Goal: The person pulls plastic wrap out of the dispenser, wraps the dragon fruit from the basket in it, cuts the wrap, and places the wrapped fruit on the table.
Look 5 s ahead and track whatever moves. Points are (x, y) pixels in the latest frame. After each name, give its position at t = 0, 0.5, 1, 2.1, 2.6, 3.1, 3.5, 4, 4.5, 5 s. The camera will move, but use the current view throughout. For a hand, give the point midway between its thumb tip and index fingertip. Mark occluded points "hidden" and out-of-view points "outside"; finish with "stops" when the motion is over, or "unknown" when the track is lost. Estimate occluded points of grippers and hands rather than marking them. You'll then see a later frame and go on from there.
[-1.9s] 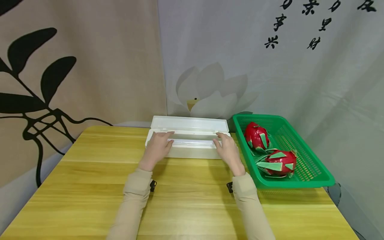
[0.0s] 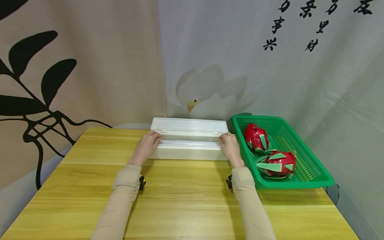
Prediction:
clear plastic wrap sheet: (190, 140) (190, 139) (190, 138) (191, 135) (191, 133) (191, 132) (192, 131) (191, 131) (192, 130) (192, 128)
left hand: (159, 138) (160, 135) (159, 132) (159, 126) (158, 123) (157, 120) (157, 119) (156, 116) (155, 114) (154, 111)
right hand: (215, 139) (215, 135) (216, 134) (218, 128) (219, 124) (220, 122) (221, 120) (220, 118) (223, 115) (224, 111)

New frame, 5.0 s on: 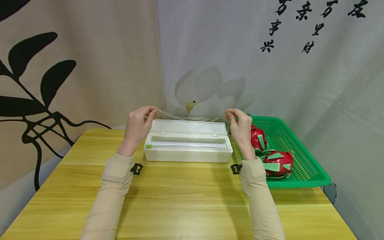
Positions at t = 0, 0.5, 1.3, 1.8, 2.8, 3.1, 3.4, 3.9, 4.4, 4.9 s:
clear plastic wrap sheet: (191, 128) (192, 127) (192, 124) (192, 121) (191, 117) (191, 116) (191, 115) (191, 112) (191, 109) (191, 107)
left hand: (153, 111) (153, 108) (151, 103) (150, 98) (148, 90) (148, 87) (147, 84) (145, 79) (142, 76) (141, 73)
right hand: (223, 112) (225, 109) (228, 104) (230, 99) (232, 91) (234, 88) (235, 86) (237, 82) (238, 77) (240, 74)

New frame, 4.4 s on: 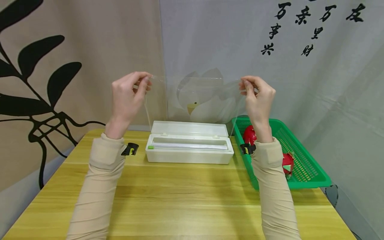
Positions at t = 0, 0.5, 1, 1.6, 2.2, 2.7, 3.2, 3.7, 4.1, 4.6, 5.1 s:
clear plastic wrap sheet: (193, 110) (193, 108) (193, 112) (194, 150) (192, 190) (189, 197) stops
red dragon fruit with long green leaves: (287, 165) (287, 165) (287, 165) (287, 165) (287, 165) (287, 165) (287, 165) (287, 165) (287, 165) (272, 166) (271, 165)
left hand: (146, 77) (144, 74) (143, 82) (138, 151) (135, 232) outside outside outside (153, 239) stops
right hand: (239, 79) (240, 76) (246, 84) (258, 156) (247, 226) outside (235, 237) (242, 230) (259, 168) (272, 165) (271, 166)

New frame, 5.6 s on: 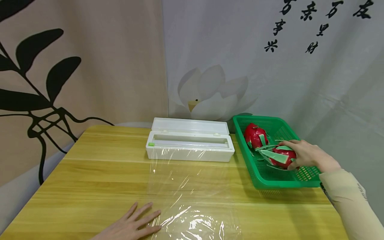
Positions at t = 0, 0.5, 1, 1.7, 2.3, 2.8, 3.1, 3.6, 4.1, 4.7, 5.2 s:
red dragon fruit with long green leaves: (281, 157) (278, 147) (268, 145) (236, 152) (197, 180) (187, 195) (187, 196) (189, 199) (193, 196) stops
left hand: (153, 238) (153, 237) (151, 232) (149, 231) (149, 231) (150, 231) (150, 231) (150, 231) outside (145, 239) (147, 224)
right hand: (278, 156) (273, 148) (263, 146) (234, 153) (197, 176) (185, 192) (182, 193) (186, 194) (214, 210) (228, 239) (226, 212)

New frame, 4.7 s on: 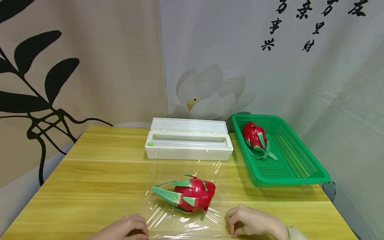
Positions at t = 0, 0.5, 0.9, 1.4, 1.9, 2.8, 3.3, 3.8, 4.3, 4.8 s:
clear plastic wrap sheet: (189, 195) (189, 190) (188, 187) (188, 185) (188, 184) (188, 182) (189, 177) (188, 175) (188, 171) (188, 168)
red dragon fruit with long green leaves: (192, 195) (192, 195) (192, 195) (192, 195) (191, 194) (191, 191) (191, 182) (189, 179) (189, 173) (190, 169)
left hand: (144, 237) (146, 222) (151, 197) (162, 183) (170, 195) (170, 192) (169, 179) (167, 174) (174, 176) (175, 171)
right hand: (228, 236) (224, 210) (216, 192) (210, 187) (205, 196) (201, 194) (199, 174) (196, 169) (197, 165) (198, 165)

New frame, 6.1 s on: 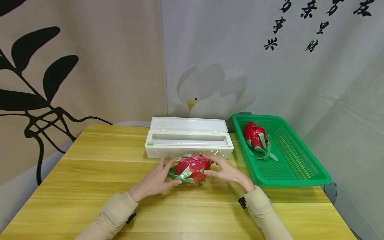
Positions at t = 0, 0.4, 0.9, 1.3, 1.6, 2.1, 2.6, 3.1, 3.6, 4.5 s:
left hand: (176, 169) (172, 164) (164, 161) (152, 143) (151, 140) (150, 141) (152, 144) stops
right hand: (199, 163) (205, 155) (202, 150) (188, 143) (172, 142) (150, 146) (147, 147) (150, 147) (151, 147) (188, 146)

